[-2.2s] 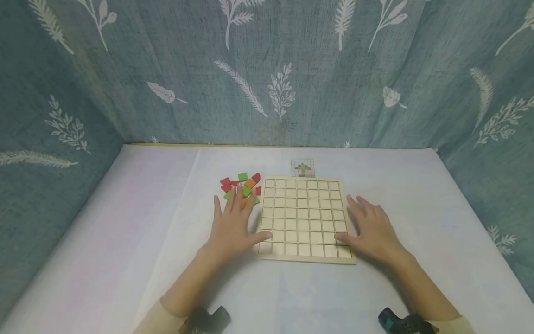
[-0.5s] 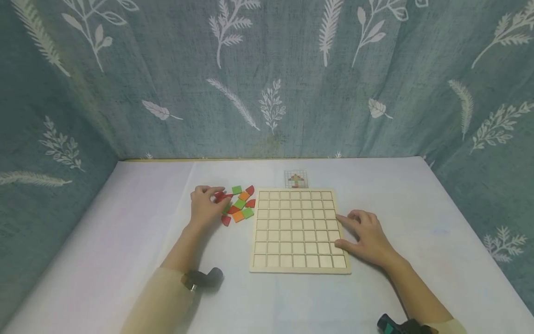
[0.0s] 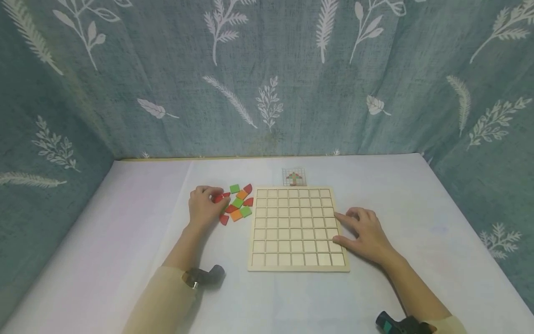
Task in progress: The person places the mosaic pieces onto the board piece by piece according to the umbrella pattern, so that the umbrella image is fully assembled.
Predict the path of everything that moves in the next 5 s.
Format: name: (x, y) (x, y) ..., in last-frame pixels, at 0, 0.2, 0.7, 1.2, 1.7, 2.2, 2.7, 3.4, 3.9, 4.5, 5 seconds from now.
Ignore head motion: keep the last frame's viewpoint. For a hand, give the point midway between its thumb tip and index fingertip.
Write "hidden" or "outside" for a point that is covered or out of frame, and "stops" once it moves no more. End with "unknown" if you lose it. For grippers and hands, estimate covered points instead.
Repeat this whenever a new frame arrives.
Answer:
red triangle mosaic tile: (226, 195) (226, 195) (224, 192) (237, 189) (257, 183) (274, 186) (293, 197) (294, 204) stops
left hand: (219, 196) (218, 196) (219, 193) (231, 190) (250, 184) (267, 187) (285, 195) (287, 203) (287, 202) (275, 196) (251, 191)

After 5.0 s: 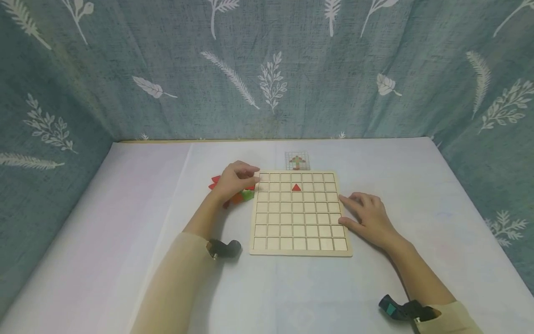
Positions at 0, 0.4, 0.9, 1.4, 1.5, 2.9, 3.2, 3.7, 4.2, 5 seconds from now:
red quarter-circle mosaic tile: (249, 172) (249, 172) (248, 174) (249, 179) (249, 177) (288, 168) (305, 178) (308, 193) (310, 196) (310, 198)
left hand: (253, 175) (247, 170) (247, 172) (243, 180) (242, 180) (280, 172) (296, 179) (300, 193) (302, 197) (288, 193)

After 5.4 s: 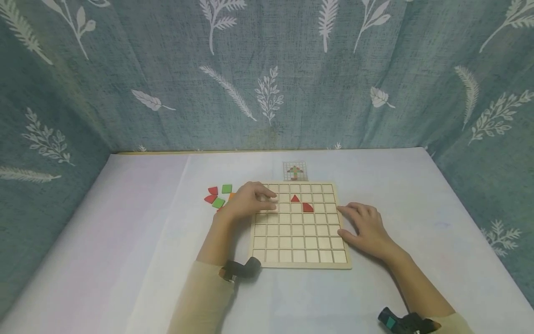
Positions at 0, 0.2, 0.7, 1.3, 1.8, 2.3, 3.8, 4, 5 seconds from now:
red quarter-circle mosaic tile: (248, 200) (248, 200) (248, 200) (248, 198) (247, 197) (247, 197) (275, 208) (277, 207) (286, 209)
left hand: (269, 201) (258, 200) (242, 194) (247, 199) (245, 197) (245, 197) (272, 210) (274, 209) (282, 207)

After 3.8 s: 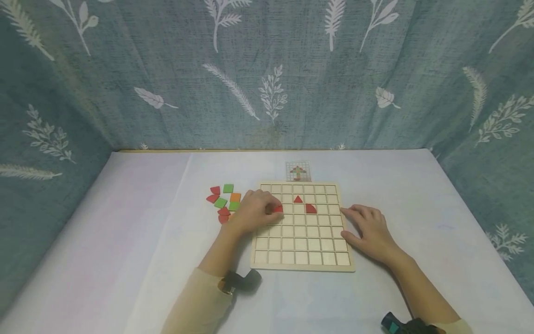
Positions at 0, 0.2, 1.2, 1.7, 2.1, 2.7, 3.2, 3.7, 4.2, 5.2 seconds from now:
red quarter-circle mosaic tile: (278, 209) (280, 208) (289, 209) stops
red quarter-circle mosaic tile: hidden hidden hidden hidden hidden hidden hidden (215, 189) (212, 190) (249, 195)
left hand: (274, 210) (276, 209) (284, 207) (276, 198) (262, 189) (238, 182) (220, 182) (212, 189) (212, 191) (246, 196)

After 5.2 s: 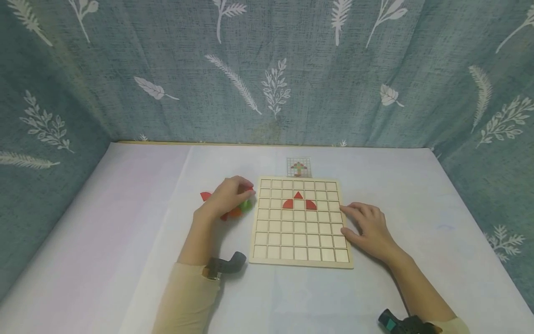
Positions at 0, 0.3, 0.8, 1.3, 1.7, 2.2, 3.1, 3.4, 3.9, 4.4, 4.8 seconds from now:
red quarter-circle mosaic tile: (249, 189) (258, 198) (268, 207) (266, 213) (275, 210) (278, 212) stops
left hand: (247, 190) (254, 200) (263, 211) (260, 211) (261, 211) (273, 211) (258, 218) (243, 211) (219, 201) (201, 194) (203, 199)

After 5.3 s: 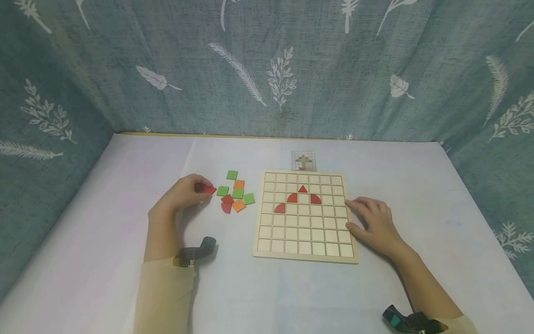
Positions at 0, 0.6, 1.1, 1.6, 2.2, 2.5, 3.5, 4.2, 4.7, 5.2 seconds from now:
red quarter-circle mosaic tile: (209, 190) (216, 189) (235, 191) (262, 193) (285, 197) (296, 200) (327, 211) stops
left hand: (204, 192) (209, 191) (229, 195) (255, 194) (277, 197) (290, 200) (321, 212) (316, 210) (320, 210) (304, 196)

